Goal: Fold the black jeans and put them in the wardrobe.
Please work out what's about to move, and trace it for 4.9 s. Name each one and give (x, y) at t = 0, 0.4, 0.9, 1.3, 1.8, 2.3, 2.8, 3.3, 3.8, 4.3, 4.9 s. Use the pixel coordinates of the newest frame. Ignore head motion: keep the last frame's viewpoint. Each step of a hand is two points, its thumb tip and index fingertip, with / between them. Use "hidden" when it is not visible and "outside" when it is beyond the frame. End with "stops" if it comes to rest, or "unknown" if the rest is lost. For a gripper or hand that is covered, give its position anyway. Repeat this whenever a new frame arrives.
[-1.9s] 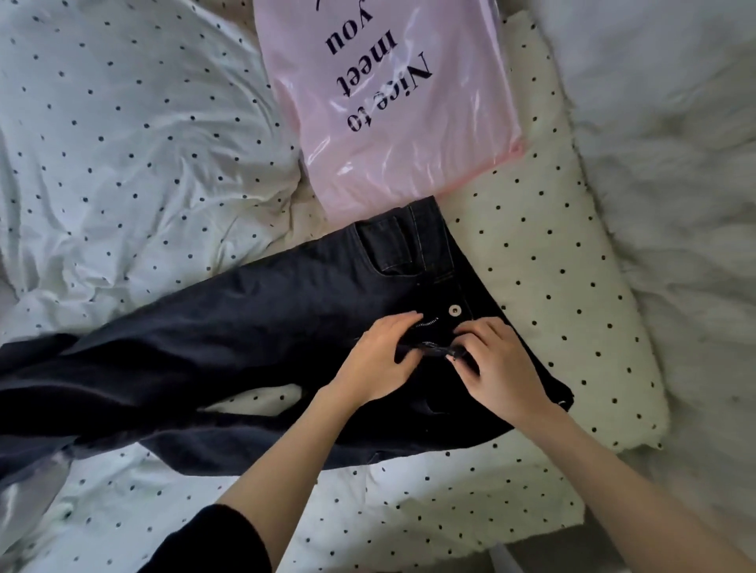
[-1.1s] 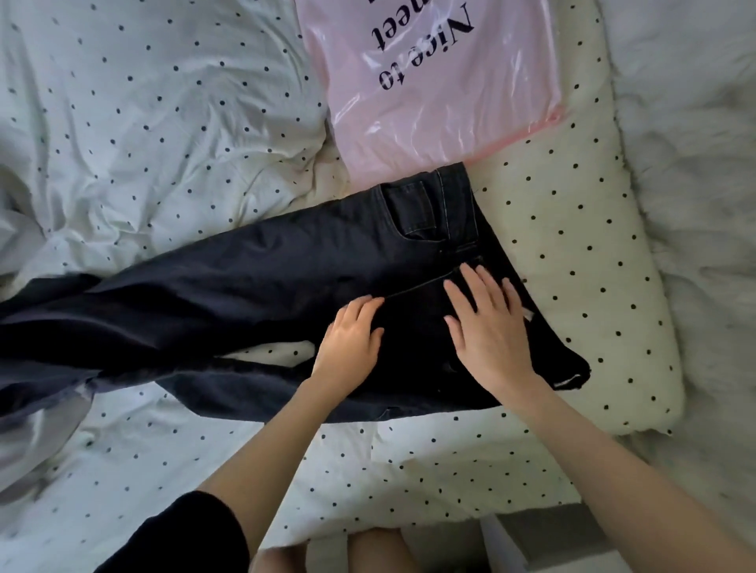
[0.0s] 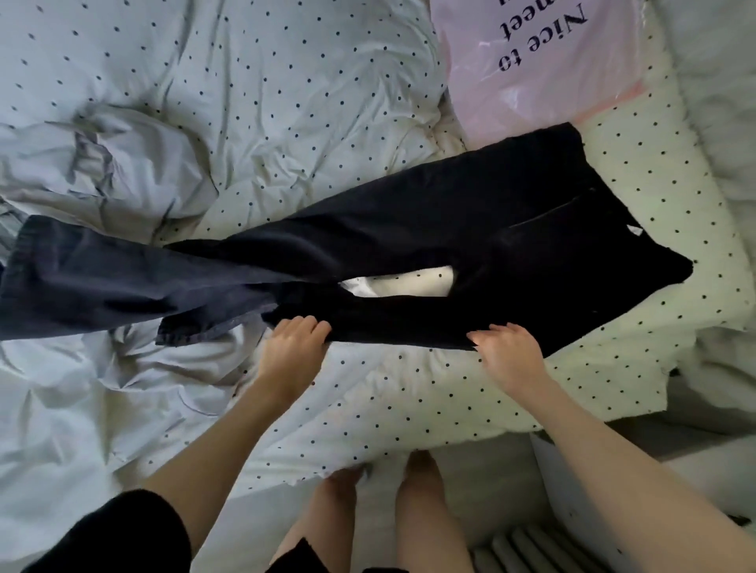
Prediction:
black jeans: (366, 248) (363, 259) (354, 259) (323, 261) (303, 262) (254, 397) (248, 406) (215, 393) (272, 358) (285, 252) (243, 201)
left hand: (316, 351)/(315, 347) (294, 417)/(315, 391) (252, 439)/(275, 420) (149, 357)/(151, 328) (141, 333)/(146, 333) outside/(25, 474) (26, 440)/(31, 437) outside/(4, 415) (15, 390)/(44, 364) (50, 278)/(19, 250) outside
right hand: (483, 344)/(467, 331) (402, 398)/(388, 354) (354, 418)/(349, 380) (227, 373)/(234, 326) (234, 395)/(228, 368) (124, 461)/(100, 419) (119, 526)/(96, 474) (37, 524)/(56, 472) (125, 375)/(131, 341) (138, 263)/(163, 246) (52, 197)/(39, 181)

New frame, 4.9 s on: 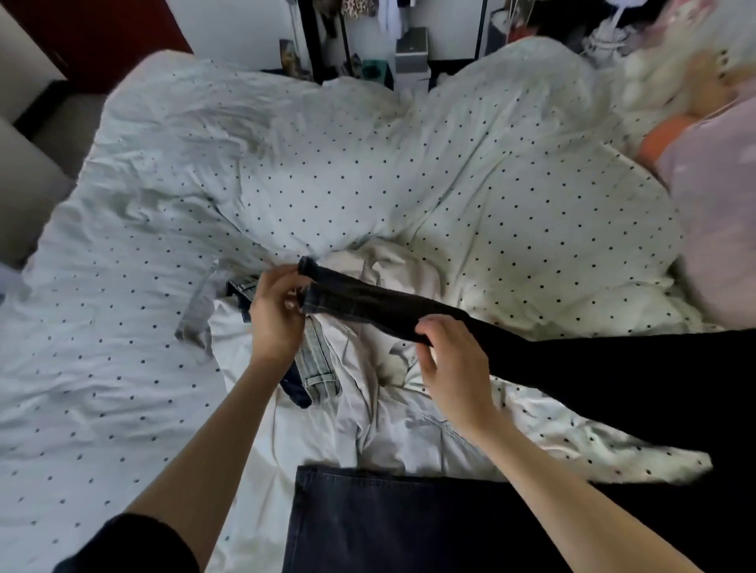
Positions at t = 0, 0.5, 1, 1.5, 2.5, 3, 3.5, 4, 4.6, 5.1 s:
black jeans: (614, 390) (556, 394) (531, 392) (567, 413) (646, 517) (658, 440) (602, 386) (606, 385) (599, 384) (525, 388)
left hand: (301, 300)/(315, 281) (306, 387)/(298, 398) (275, 396)/(276, 374) (365, 464)/(369, 426) outside/(641, 569) (609, 472)/(610, 453) (537, 344)/(537, 332) (535, 366)/(530, 337) (440, 421)/(449, 363) (335, 404)/(330, 392)
right hand: (420, 343)/(419, 331) (385, 422)/(383, 386) (330, 438)/(328, 403) (460, 515)/(470, 473) outside outside outside/(738, 326) (681, 342)/(675, 315) (526, 409)/(515, 374) (420, 393)/(431, 362)

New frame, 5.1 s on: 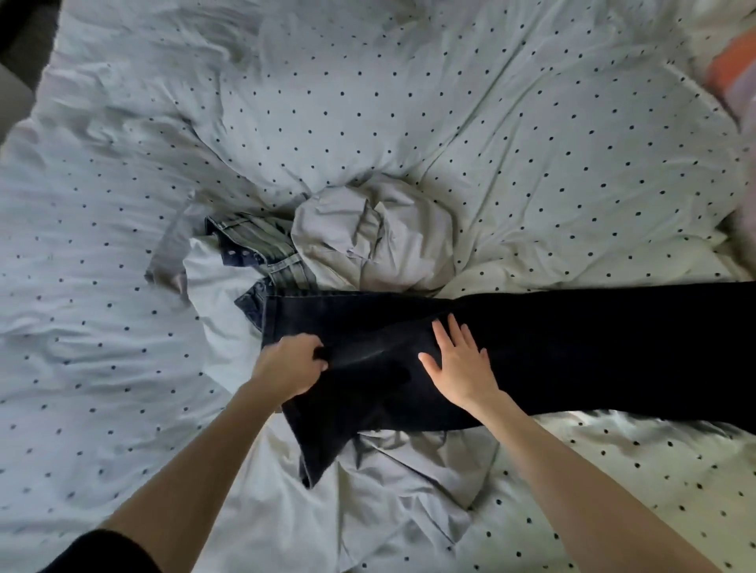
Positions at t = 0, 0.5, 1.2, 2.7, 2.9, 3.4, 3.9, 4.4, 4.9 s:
black jeans: (543, 352) (512, 342) (480, 342) (548, 342) (548, 343) (602, 347) (719, 353) (697, 353) (674, 356)
left hand: (324, 360)/(319, 347) (300, 292)/(287, 266) (282, 333)/(269, 334) (398, 378)/(379, 349) (394, 371)/(374, 346) (428, 343)/(419, 333) (540, 367)/(543, 350) (534, 337)/(527, 306) (511, 354)/(474, 324)
right hand: (421, 352)/(435, 318) (358, 346)/(370, 308) (316, 358)/(326, 321) (398, 337)/(385, 316) (398, 339)/(385, 314) (453, 352)/(449, 326) (571, 343)/(563, 345) (571, 348)/(572, 317) (536, 348)/(542, 316)

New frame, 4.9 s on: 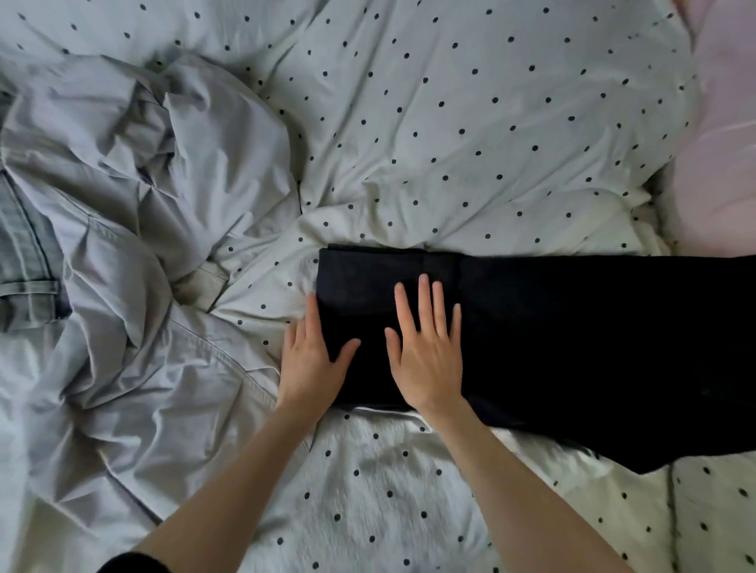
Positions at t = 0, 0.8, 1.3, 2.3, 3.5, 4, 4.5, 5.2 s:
black jeans: (555, 348) (445, 393) (537, 384) (556, 367) (608, 363) (617, 374) (529, 350) (671, 354)
left hand: (355, 335)/(314, 291) (154, 314)/(126, 275) (383, 416)/(412, 373) (372, 362)/(338, 345) (535, 336)/(491, 336) (590, 360)/(554, 347) (526, 322)/(467, 305) (694, 366)/(704, 313)
right hand: (390, 328)/(405, 286) (231, 404)/(239, 351) (460, 415)/(443, 390) (409, 382)/(416, 331) (623, 363)/(646, 337) (634, 378)/(669, 341) (533, 380)/(533, 332) (735, 342)/(726, 306)

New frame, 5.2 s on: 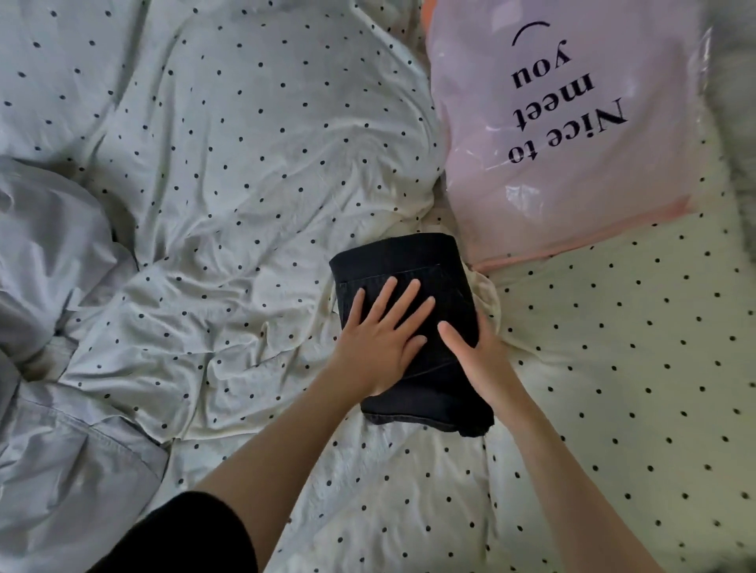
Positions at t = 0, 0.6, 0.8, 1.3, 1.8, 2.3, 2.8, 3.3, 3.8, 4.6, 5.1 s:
black jeans: (410, 331) (403, 330) (405, 331) (416, 326) (418, 322) (362, 364) (369, 351) (126, 337) hidden hidden hidden
left hand: (423, 336)/(429, 294) (398, 329)/(400, 298) (397, 331)/(401, 300) (341, 306)/(394, 296) (361, 319)/(391, 302) (289, 436)/(315, 390) (306, 386)/(346, 357) outside/(36, 387) unknown
right hand: (437, 313)/(449, 286) (419, 310)/(437, 285) (423, 313)/(443, 285) (339, 365)/(416, 323) (361, 376)/(421, 328) (381, 455)/(383, 390) (390, 443)/(388, 387) (232, 434)/(173, 367) unknown

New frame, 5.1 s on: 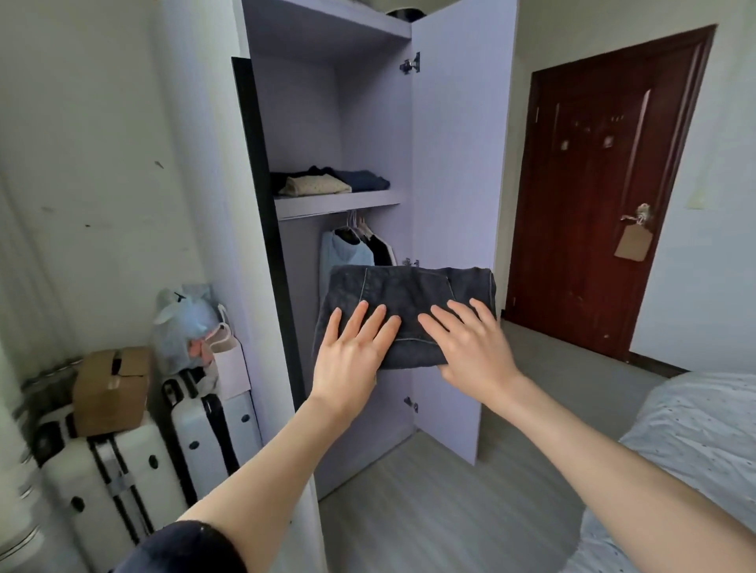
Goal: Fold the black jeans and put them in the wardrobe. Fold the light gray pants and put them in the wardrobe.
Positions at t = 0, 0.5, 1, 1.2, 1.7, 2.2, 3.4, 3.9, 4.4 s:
black jeans: (406, 315) (378, 243) (378, 183) (356, 173) (270, 154) (244, 184) (299, 171) hidden hidden
left hand: (360, 350)/(394, 308) (360, 276)/(380, 247) (356, 210)/(368, 187) (332, 197)/(343, 175) (251, 175)/(257, 154) (236, 196)/(233, 177) (375, 185)/(377, 178) (483, 234)/(490, 226) (600, 299)/(621, 292)
right hand: (450, 372)/(433, 324) (419, 289)/(407, 258) (396, 221)/(387, 200) (364, 196)/(354, 177) (279, 169)/(268, 151) (251, 195)/(240, 179) (391, 185)/(389, 177) (509, 238)/(512, 229) (643, 317)/(665, 307)

